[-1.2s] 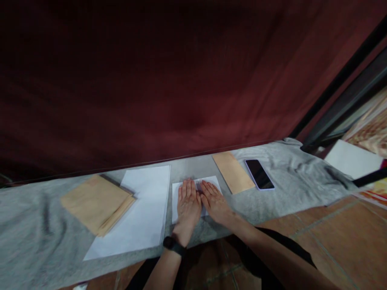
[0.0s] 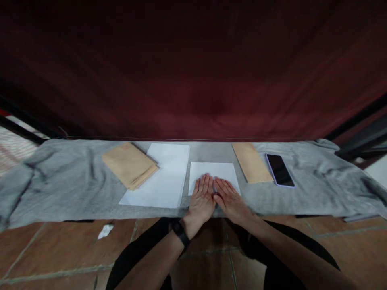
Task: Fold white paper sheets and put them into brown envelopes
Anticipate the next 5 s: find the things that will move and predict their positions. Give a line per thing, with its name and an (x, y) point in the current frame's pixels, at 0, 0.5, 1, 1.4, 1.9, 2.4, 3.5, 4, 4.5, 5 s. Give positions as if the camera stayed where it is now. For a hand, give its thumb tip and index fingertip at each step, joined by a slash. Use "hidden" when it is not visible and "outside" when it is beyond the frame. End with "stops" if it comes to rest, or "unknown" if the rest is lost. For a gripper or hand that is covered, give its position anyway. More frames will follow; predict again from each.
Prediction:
left hand: (212, 195)/(212, 179) (217, 199)/(213, 183) (216, 201)/(213, 185) (205, 181)/(210, 169) (205, 182)/(201, 170) (209, 178)/(213, 166) (206, 178)/(202, 166) (206, 178)/(202, 165) (208, 182)/(205, 169) (207, 182)/(205, 168)
right hand: (216, 196)/(213, 180) (226, 202)/(228, 184) (232, 195)/(235, 181) (212, 184)/(210, 172) (222, 185)/(224, 172) (215, 176)/(215, 165) (220, 178)/(222, 166) (221, 181)/(222, 167) (219, 185)/(220, 172) (222, 181)/(224, 169)

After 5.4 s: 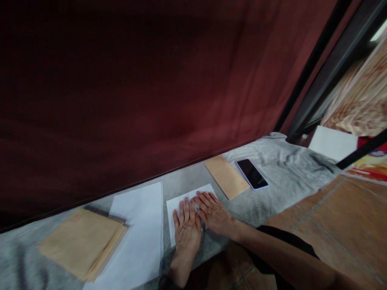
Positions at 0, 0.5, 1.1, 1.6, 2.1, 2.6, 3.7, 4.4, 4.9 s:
left hand: (194, 217)/(194, 202) (194, 217)/(192, 202) (190, 219)/(191, 204) (196, 208)/(190, 195) (190, 210)/(186, 197) (191, 213)/(188, 198) (193, 219)/(190, 202) (185, 223)/(177, 210) (208, 231)/(203, 215)
right hand: (200, 212)/(194, 199) (203, 206)/(201, 193) (197, 208)/(194, 194) (199, 206)/(194, 194) (200, 204)/(196, 191) (202, 207)/(197, 195) (198, 213)/(192, 201) (206, 209)/(205, 192) (211, 197)/(209, 185)

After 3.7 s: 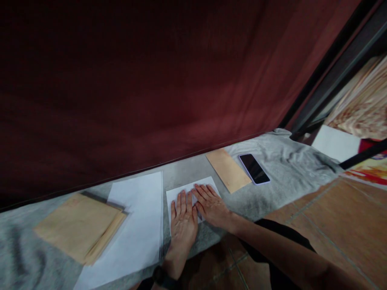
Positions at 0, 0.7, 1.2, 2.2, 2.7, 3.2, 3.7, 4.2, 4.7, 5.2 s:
folded white paper sheet: (194, 203) (194, 203) (193, 203) (181, 183) (185, 189) (194, 196) (196, 201) stops
left hand: (192, 210)/(190, 194) (184, 214)/(177, 200) (207, 223)/(203, 207) (180, 198)/(185, 192) (180, 199)/(182, 194) (177, 209)/(166, 197) (173, 215)/(170, 205) (203, 204)/(194, 190) (190, 205)/(179, 194) (197, 210)/(195, 193)
right hand: (198, 205)/(192, 192) (206, 201)/(206, 185) (212, 189)/(210, 178) (211, 177)/(205, 179) (205, 187)/(202, 186) (213, 187)/(208, 180) (197, 203)/(194, 188) (200, 204)/(194, 191) (206, 199)/(206, 185) (202, 202)/(196, 189)

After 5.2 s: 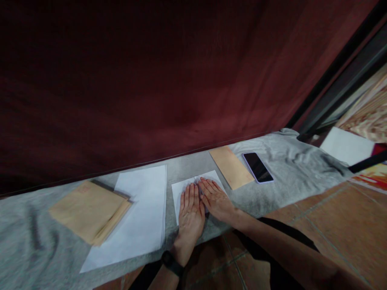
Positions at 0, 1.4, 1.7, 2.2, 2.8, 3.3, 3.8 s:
left hand: (199, 203)/(197, 187) (196, 196)/(193, 182) (188, 197)/(183, 184) (191, 203)/(186, 186) (193, 214)/(189, 197) (193, 216)/(193, 198) (198, 220)/(193, 202)
right hand: (203, 196)/(199, 184) (200, 191)/(198, 179) (204, 189)/(205, 175) (205, 195)/(205, 179) (209, 203)/(208, 187) (211, 204)/(208, 188) (209, 214)/(207, 196)

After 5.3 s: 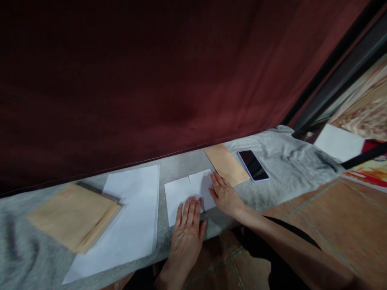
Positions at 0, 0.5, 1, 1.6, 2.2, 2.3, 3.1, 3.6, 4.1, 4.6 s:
folded white paper sheet: (192, 194) (192, 196) (191, 197) (192, 185) (193, 191) stops
left hand: (201, 221)/(201, 201) (201, 218)/(198, 202) (201, 217)/(197, 201) (199, 214)/(197, 198) (185, 216)/(195, 201) (187, 215)/(196, 201) (188, 212)/(188, 208) (178, 209)/(170, 195) (178, 208)/(170, 194) (180, 208)/(181, 198)
right hand: (211, 190)/(210, 176) (210, 180)/(211, 174) (207, 186)/(206, 189) (210, 179)/(211, 178) (217, 180)/(216, 181) (219, 177)/(216, 179) (210, 190)/(209, 190) (207, 187)/(205, 183) (208, 189)/(205, 180) (196, 209)/(187, 201)

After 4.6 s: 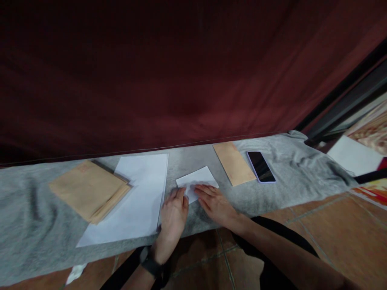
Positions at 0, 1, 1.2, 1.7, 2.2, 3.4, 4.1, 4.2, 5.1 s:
left hand: (185, 196)/(186, 188) (201, 218)/(188, 196) (199, 217)/(186, 196) (200, 212)/(198, 195) (193, 214)/(187, 198) (190, 195)/(181, 183) (195, 194)/(196, 179) (194, 194)/(194, 179) (193, 193)/(182, 180)
right hand: (200, 200)/(192, 191) (212, 200)/(210, 184) (214, 198)/(215, 183) (202, 205)/(198, 191) (211, 199)/(212, 184) (206, 186)/(207, 174) (197, 185)/(192, 176) (197, 184)/(193, 176) (208, 182)/(209, 170)

